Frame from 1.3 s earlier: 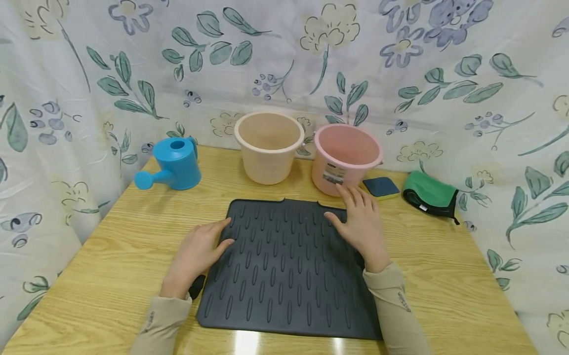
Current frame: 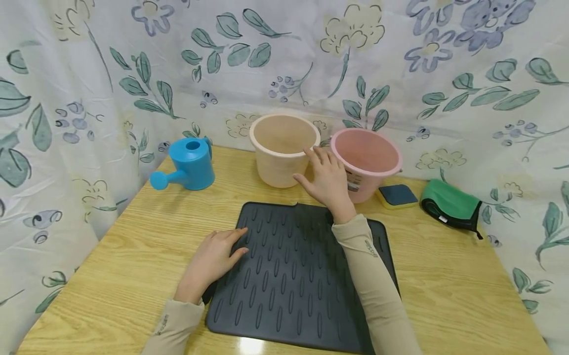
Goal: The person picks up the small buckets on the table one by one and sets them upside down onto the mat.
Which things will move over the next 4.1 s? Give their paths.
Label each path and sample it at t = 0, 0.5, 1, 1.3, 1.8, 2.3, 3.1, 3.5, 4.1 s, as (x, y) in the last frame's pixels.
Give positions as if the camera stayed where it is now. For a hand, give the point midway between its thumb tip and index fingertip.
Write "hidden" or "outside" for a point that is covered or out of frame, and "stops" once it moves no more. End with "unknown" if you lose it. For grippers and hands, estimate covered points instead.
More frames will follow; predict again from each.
cream plastic bucket: (284, 150) (284, 150) (283, 149) (283, 148) (285, 149) (283, 149) (286, 151) (285, 154) (283, 167)
right hand: (294, 161) (284, 158) (280, 157) (281, 158) (282, 162) (283, 165) (288, 172) (291, 178) (292, 194)

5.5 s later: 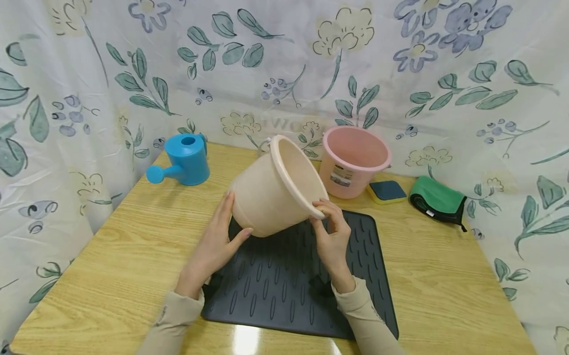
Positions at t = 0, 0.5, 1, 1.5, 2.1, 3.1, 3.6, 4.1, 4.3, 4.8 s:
cream plastic bucket: (276, 189) (274, 193) (278, 196) (292, 193) (282, 195) (259, 196) (267, 196) (280, 205) (283, 216) (275, 219)
left hand: (236, 211) (239, 209) (247, 208) (267, 207) (272, 214) (290, 217) (301, 219) (313, 224) (316, 229) (300, 226)
right hand: (306, 213) (307, 219) (307, 225) (313, 225) (306, 227) unknown

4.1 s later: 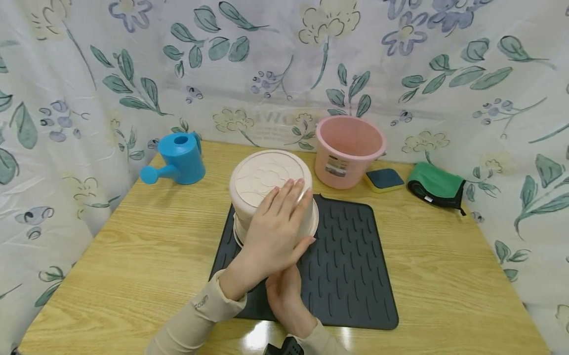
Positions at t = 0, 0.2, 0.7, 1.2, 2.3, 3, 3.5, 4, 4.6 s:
cream plastic bucket: (273, 198) (277, 209) (270, 213) (266, 213) (263, 220) stops
left hand: (306, 215) (309, 220) (294, 218) (289, 216) (281, 232) (282, 233) (284, 232) (302, 233) (336, 252)
right hand: (278, 247) (260, 259) (243, 262) (244, 267) (258, 265) (304, 253) (332, 233) (352, 208) (359, 179)

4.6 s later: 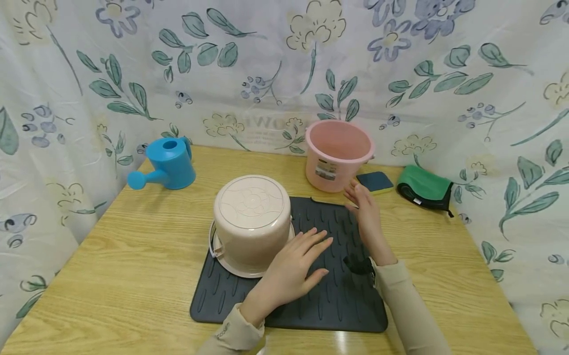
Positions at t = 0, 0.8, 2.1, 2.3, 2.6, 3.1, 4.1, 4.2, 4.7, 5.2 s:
pink plastic bucket: (337, 156) (337, 156) (337, 152) (339, 153) (342, 156) (346, 162) (358, 172) (359, 173) (368, 189) (373, 203)
left hand: (324, 255) (322, 264) (328, 276) (328, 275) (328, 274) (327, 272) (325, 266) (325, 264) (322, 254) (325, 251)
right hand: (348, 182) (328, 164) (325, 164) (328, 168) (331, 171) (336, 178) (351, 196) (353, 201) (368, 225) (379, 242)

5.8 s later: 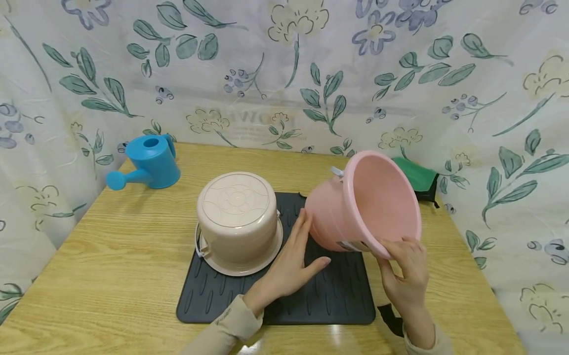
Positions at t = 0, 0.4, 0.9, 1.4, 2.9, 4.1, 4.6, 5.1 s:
pink plastic bucket: (363, 204) (369, 206) (370, 212) (368, 211) (352, 209) (354, 199) (342, 203) (340, 210)
left hand: (315, 235) (319, 227) (317, 211) (319, 207) (341, 203) (392, 226) (390, 232) (386, 242)
right hand: (373, 248) (377, 251) (381, 258) (382, 254) (383, 236) (389, 248) unknown

